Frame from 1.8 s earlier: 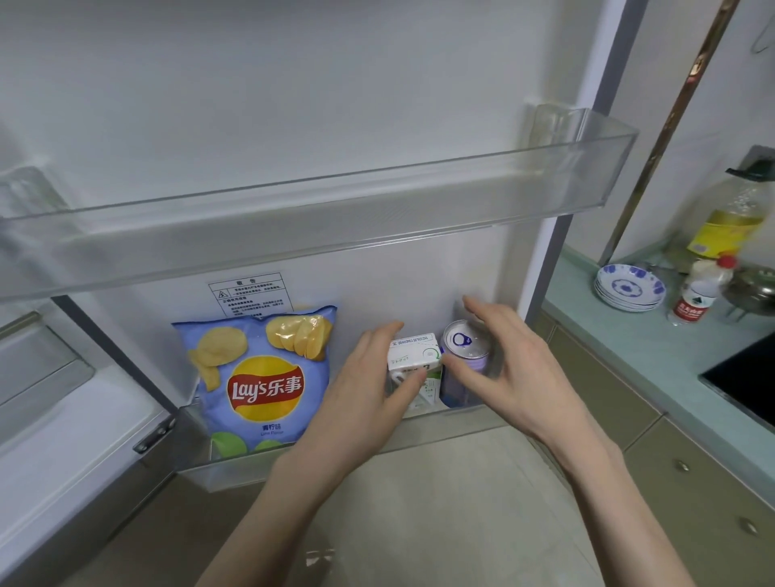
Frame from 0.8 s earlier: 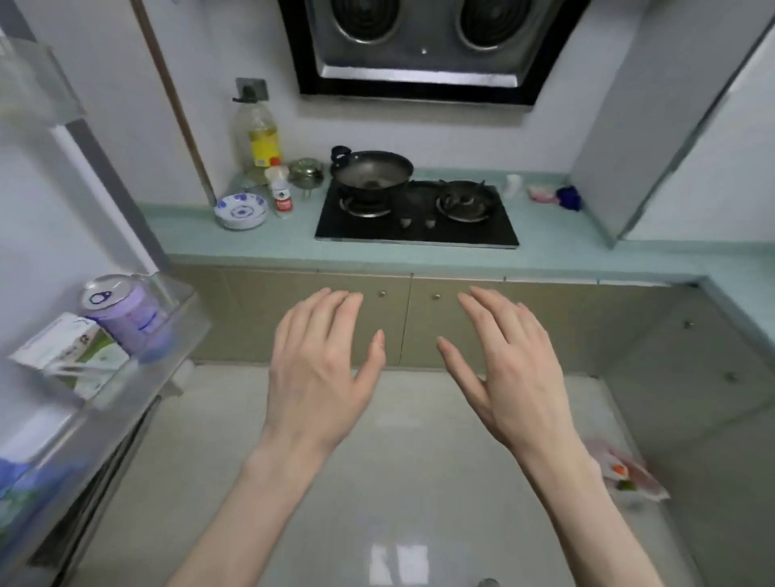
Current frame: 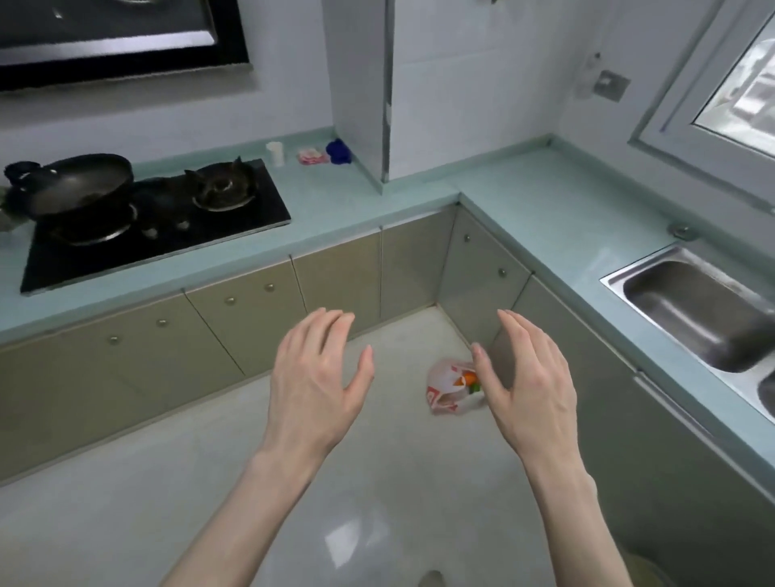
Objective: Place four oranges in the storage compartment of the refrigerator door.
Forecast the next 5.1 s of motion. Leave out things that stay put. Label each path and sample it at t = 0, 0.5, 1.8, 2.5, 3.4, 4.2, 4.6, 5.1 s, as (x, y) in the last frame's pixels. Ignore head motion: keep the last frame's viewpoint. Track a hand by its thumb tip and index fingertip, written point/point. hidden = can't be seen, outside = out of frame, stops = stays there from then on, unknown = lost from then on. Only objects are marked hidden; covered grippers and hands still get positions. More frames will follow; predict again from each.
left hand: (360, 347)/(344, 320) (476, 315)/(463, 298) (467, 364)/(468, 355) (457, 397)/(463, 390) (426, 364)/(435, 359) (455, 374)/(455, 368) (457, 383)/(461, 368) (457, 384)/(463, 368)
right hand: (483, 347)/(505, 316) (555, 332)/(576, 307) (479, 364)/(486, 353) (469, 378)/(468, 375) (474, 385)/(480, 359) (461, 372)/(461, 363) (464, 375)/(466, 367) (464, 373)/(469, 362)

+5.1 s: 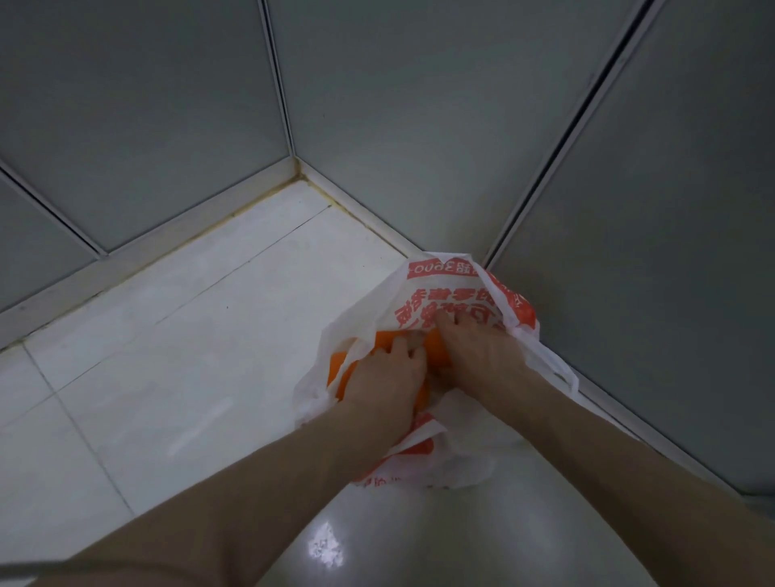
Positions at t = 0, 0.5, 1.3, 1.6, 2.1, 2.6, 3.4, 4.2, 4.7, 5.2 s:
orange: (417, 395) (436, 405) hidden hidden hidden hidden hidden hidden hidden hidden
orange: (437, 347) (483, 353) hidden hidden hidden hidden hidden hidden hidden hidden
left hand: (419, 391)/(423, 328) (454, 440)/(433, 337) unknown
right hand: (433, 344)/(438, 302) (466, 384)/(487, 303) unknown

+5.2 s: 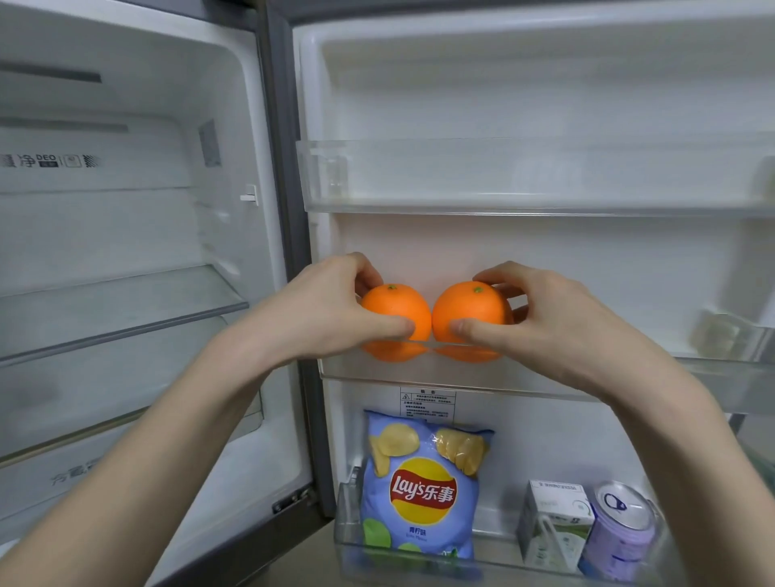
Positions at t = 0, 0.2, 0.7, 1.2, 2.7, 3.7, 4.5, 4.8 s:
left hand: (413, 326)/(383, 286) (416, 327)/(385, 282) (383, 344)/(349, 285) (369, 560)/(366, 476) unknown
right hand: (451, 327)/(467, 278) (452, 324)/(468, 276) (469, 333)/(511, 264) outside/(604, 561) unknown

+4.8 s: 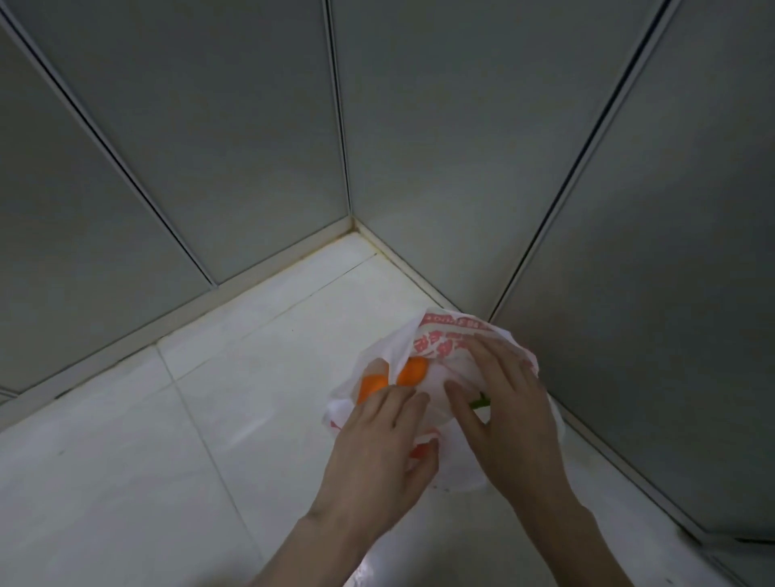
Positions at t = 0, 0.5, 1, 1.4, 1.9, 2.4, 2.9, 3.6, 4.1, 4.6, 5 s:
orange: (373, 387) (380, 388) (385, 388) (386, 390) (383, 389) (386, 385) (382, 395) (369, 349) hidden hidden hidden
orange: (413, 370) (413, 370) (413, 370) (407, 366) (404, 363) (421, 369) (438, 387) (445, 360) hidden hidden hidden
white plastic bag with red print: (442, 393) (442, 393) (432, 396) (426, 399) (419, 404) stops
left hand: (436, 445)/(428, 407) (413, 412)/(410, 385) (389, 390)/(383, 359) (384, 413)/(379, 386) (392, 400)/(381, 363) (405, 401)/(386, 359) (402, 414)/(386, 354) (401, 365)/(369, 312) unknown
right hand: (450, 386)/(467, 348) (430, 390)/(436, 362) (411, 370)/(418, 331) (403, 375)/(414, 343) (388, 379)/(412, 332) (402, 380)/(427, 354) (419, 393)/(452, 347) (419, 375)/(457, 322) unknown

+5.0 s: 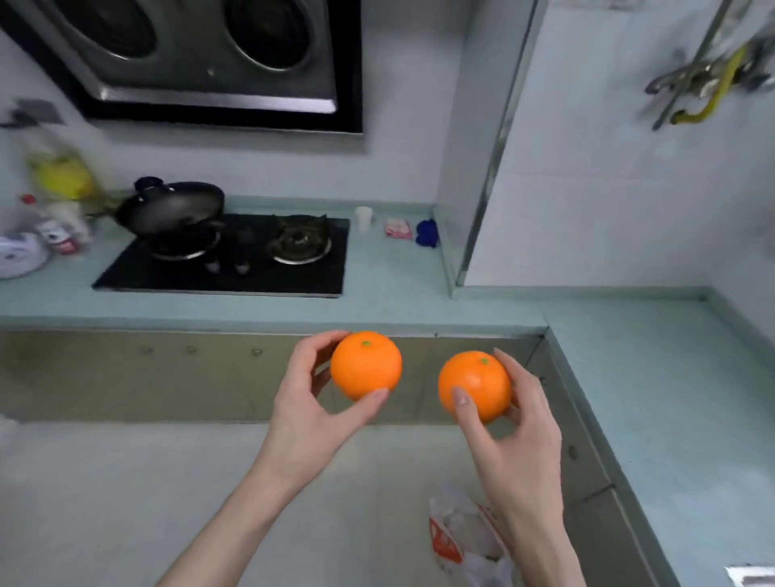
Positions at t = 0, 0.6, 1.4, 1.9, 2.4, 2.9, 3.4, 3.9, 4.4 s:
orange: (366, 366) outside hidden hidden hidden hidden hidden hidden hidden
orange: (475, 386) outside hidden hidden hidden hidden hidden hidden hidden
left hand: (384, 397)/(352, 337) outside unknown
right hand: (454, 395)/(490, 355) outside unknown

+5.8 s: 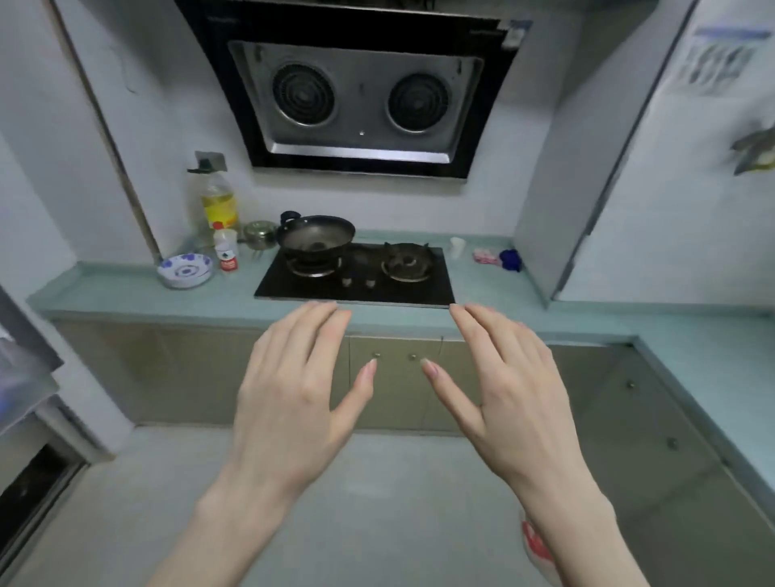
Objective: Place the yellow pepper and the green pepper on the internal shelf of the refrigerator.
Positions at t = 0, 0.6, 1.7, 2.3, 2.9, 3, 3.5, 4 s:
white plastic bag with red print: (539, 547) (539, 547) (539, 547) (539, 547) (562, 559) (565, 563) (576, 582) (573, 581)
left hand: (363, 360)/(339, 315) (613, 416)/(586, 381) (610, 487)/(607, 470) (569, 533)/(569, 526) (558, 541)/(562, 535) (559, 548)/(563, 537) (565, 571)/(575, 547) (557, 558)/(559, 547)
right hand: (434, 359)/(462, 311) (706, 431)/(721, 400) (656, 506)/(671, 500) (586, 537)/(589, 533) (581, 550)/(582, 536) (582, 553)/(585, 537) (575, 568)/(592, 548) (579, 579)/(595, 561)

